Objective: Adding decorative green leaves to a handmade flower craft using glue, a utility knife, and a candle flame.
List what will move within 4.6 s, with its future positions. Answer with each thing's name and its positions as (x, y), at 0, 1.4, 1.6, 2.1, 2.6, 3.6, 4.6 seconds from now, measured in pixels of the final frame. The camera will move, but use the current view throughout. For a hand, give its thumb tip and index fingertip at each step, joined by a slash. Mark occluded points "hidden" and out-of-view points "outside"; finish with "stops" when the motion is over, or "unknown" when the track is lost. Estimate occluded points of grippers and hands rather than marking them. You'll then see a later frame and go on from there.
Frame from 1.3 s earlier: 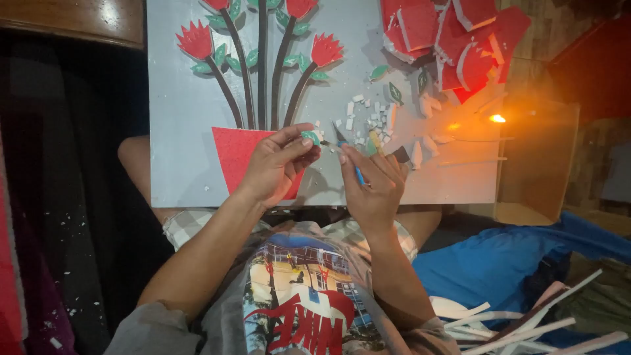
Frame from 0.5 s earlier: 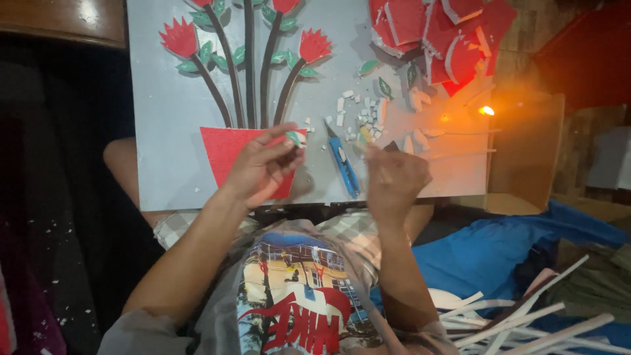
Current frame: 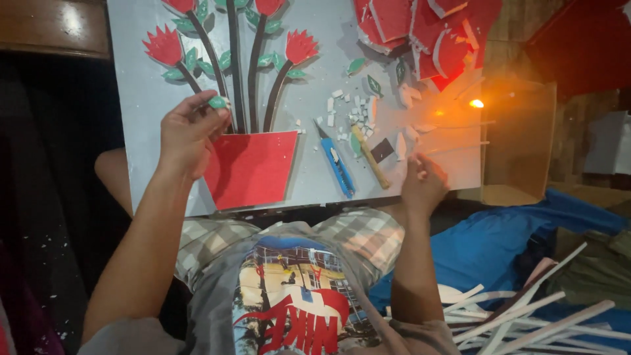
green leaf cutout: (218, 103) (244, 60) (245, 60) (247, 60) (249, 61) stops
short thin glue stick: (414, 150) (390, 137) stops
left hand: (225, 112)/(214, 93) (237, 68)/(247, 52) (237, 65)/(248, 52) stops
right hand: (410, 159)/(417, 156) (250, 93)/(266, 90) (251, 92)/(264, 94) (253, 92)/(266, 91) (253, 91)/(266, 90) (253, 91)/(267, 90) (252, 89)/(266, 80)

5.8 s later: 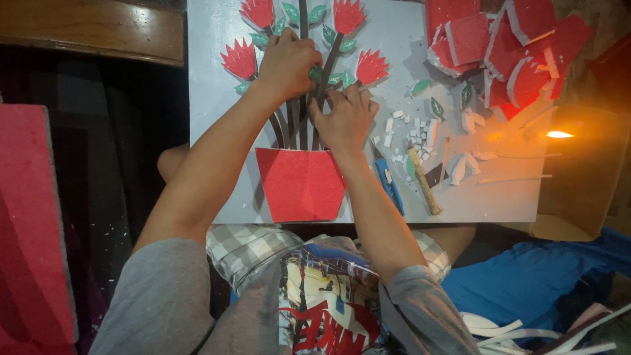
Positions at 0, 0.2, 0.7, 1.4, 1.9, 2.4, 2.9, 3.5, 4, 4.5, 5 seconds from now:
green leaf cutout: (348, 78) (348, 78) (348, 78) hidden hidden (360, 146) (381, 204) (368, 200) (372, 189) stops
short thin glue stick: (446, 157) (446, 157) (446, 157) (446, 157) (446, 157) hidden hidden hidden (536, 158) (547, 151) (543, 151)
left hand: (305, 75)/(313, 66) (306, 77)/(313, 70) (307, 81)/(315, 65) (316, 74)/(318, 68) (318, 74)/(317, 70) (339, 132)/(338, 128) (376, 207)/(381, 183) (370, 207)/(367, 190) (371, 194)/(369, 174) stops
right hand: (313, 100)/(328, 94) (314, 100)/(327, 95) (334, 99)/(338, 87) (329, 87)/(332, 70) (332, 91)/(330, 72) (348, 151)/(353, 134) (440, 191)/(447, 182) (472, 158)/(476, 161) (539, 153)/(542, 156) (546, 153)/(547, 152) (538, 159)/(544, 151)

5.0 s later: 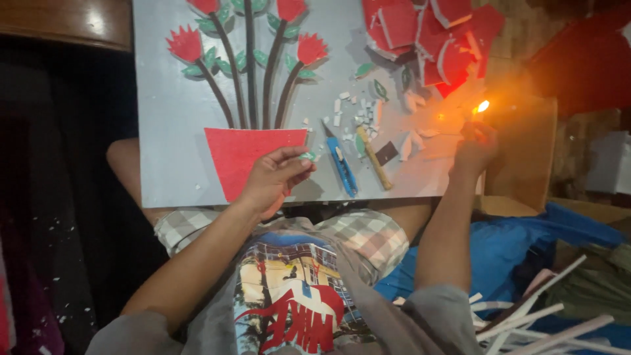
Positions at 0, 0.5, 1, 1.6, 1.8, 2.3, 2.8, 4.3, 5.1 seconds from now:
green leaf cutout: (309, 157) (310, 154) (313, 157) (310, 160) (306, 160) (295, 145) (283, 132) (269, 63) (269, 64)
short thin glue stick: (472, 120) (337, 155) (333, 154) (362, 142) (403, 122) hidden hidden hidden hidden
left hand: (309, 162)/(306, 149) (308, 159)/(308, 149) (309, 161)/(311, 155) (308, 165)/(309, 156) (305, 168)/(303, 155) (298, 154)/(294, 145) (293, 140)/(286, 136) (253, 79)/(238, 79) (252, 81)/(238, 80)
right hand: (471, 130)/(475, 122) (340, 169)/(341, 161) (335, 165)/(334, 161) (374, 150)/(374, 149) (404, 126)/(406, 126) (352, 137)/(355, 132) (287, 139)/(286, 127) (270, 72)/(263, 63) (266, 73)/(260, 65)

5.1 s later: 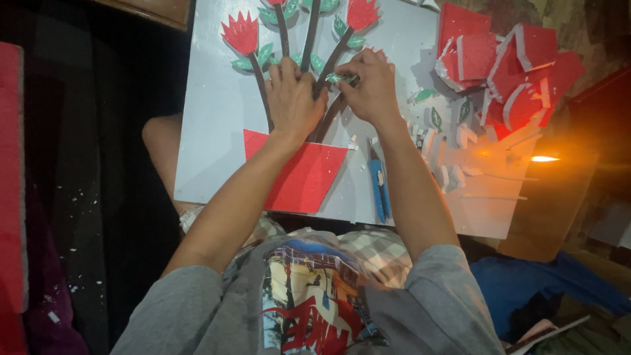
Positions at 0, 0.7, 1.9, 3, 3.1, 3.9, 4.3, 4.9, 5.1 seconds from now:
green leaf cutout: (347, 78) (345, 77) hidden (356, 66) stops
green leaf cutout: (297, 59) (297, 59) (297, 59) (297, 59) (297, 59) (297, 59) (296, 58) (295, 56) (294, 74)
left hand: (322, 89)/(309, 85) (321, 88)/(310, 84) (323, 95)/(313, 86) (263, 119)/(252, 108) (266, 128)/(255, 115) (302, 67)/(301, 48) (305, 67)/(297, 51) (313, 63)/(308, 41) (300, 94)/(293, 73)
right hand: (339, 84)/(336, 75) (340, 84)/(336, 72) (336, 90)/(337, 79) (394, 195)/(395, 193) (395, 207)/(396, 204) (399, 217)/(399, 214) (418, 219)/(421, 216) (442, 154)/(444, 158) (459, 161)/(462, 162)

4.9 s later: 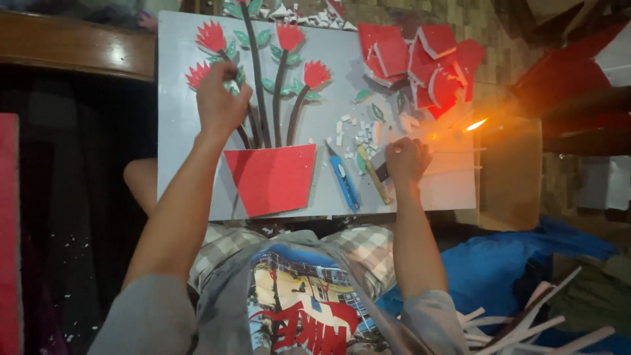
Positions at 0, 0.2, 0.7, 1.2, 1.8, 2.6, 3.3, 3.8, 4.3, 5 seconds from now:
green leaf cutout: (233, 88) (236, 102) (241, 141) (250, 146) (251, 143) (279, 153) (288, 158) (277, 159) (269, 154) (242, 116)
short thin glue stick: hidden hidden (467, 142) (467, 141) (413, 148) (301, 162) (305, 161) (395, 144) (393, 137) hidden
left hand: (244, 88)/(235, 71) (239, 117)/(227, 100) (246, 150)/(236, 131) (253, 152)/(247, 136) (250, 148)/(246, 135) (275, 157)/(276, 146) (280, 161)/(283, 159) (274, 164)/(272, 156) (275, 160)/(270, 151) (248, 135)/(241, 129)
right hand: (391, 146)/(395, 150) (406, 149)/(409, 149) (465, 147)/(463, 147) (466, 143)/(465, 144) (474, 154)/(476, 142) (307, 170)/(305, 163) (312, 165)/(310, 162) (396, 153)/(399, 150) (389, 140)/(393, 132) (258, 126)/(253, 110)

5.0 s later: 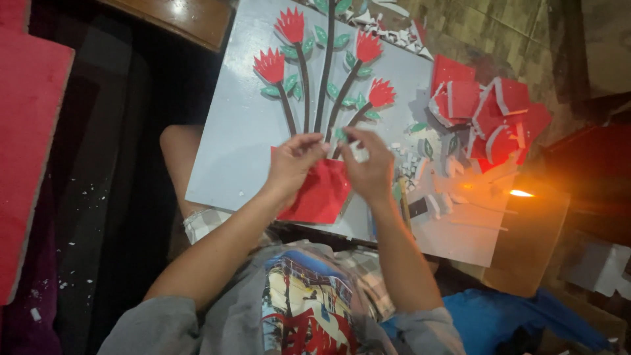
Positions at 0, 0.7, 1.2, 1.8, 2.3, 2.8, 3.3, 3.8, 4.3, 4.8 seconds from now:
green leaf cutout: (341, 135) (316, 91) (316, 90) (315, 89) (314, 92) stops
left hand: (326, 146)/(318, 137) (314, 116)/(299, 116) (310, 115)/(300, 115) (309, 115)/(299, 112) (308, 115)/(299, 110) stops
right hand: (341, 143)/(344, 127) (328, 95)/(317, 85) (332, 91)/(318, 85) (332, 91)/(318, 83) (330, 95)/(316, 88) (325, 99)/(317, 84) (323, 100)/(315, 87) (323, 98)/(315, 88) (318, 102)/(310, 83) (320, 98)/(317, 87)

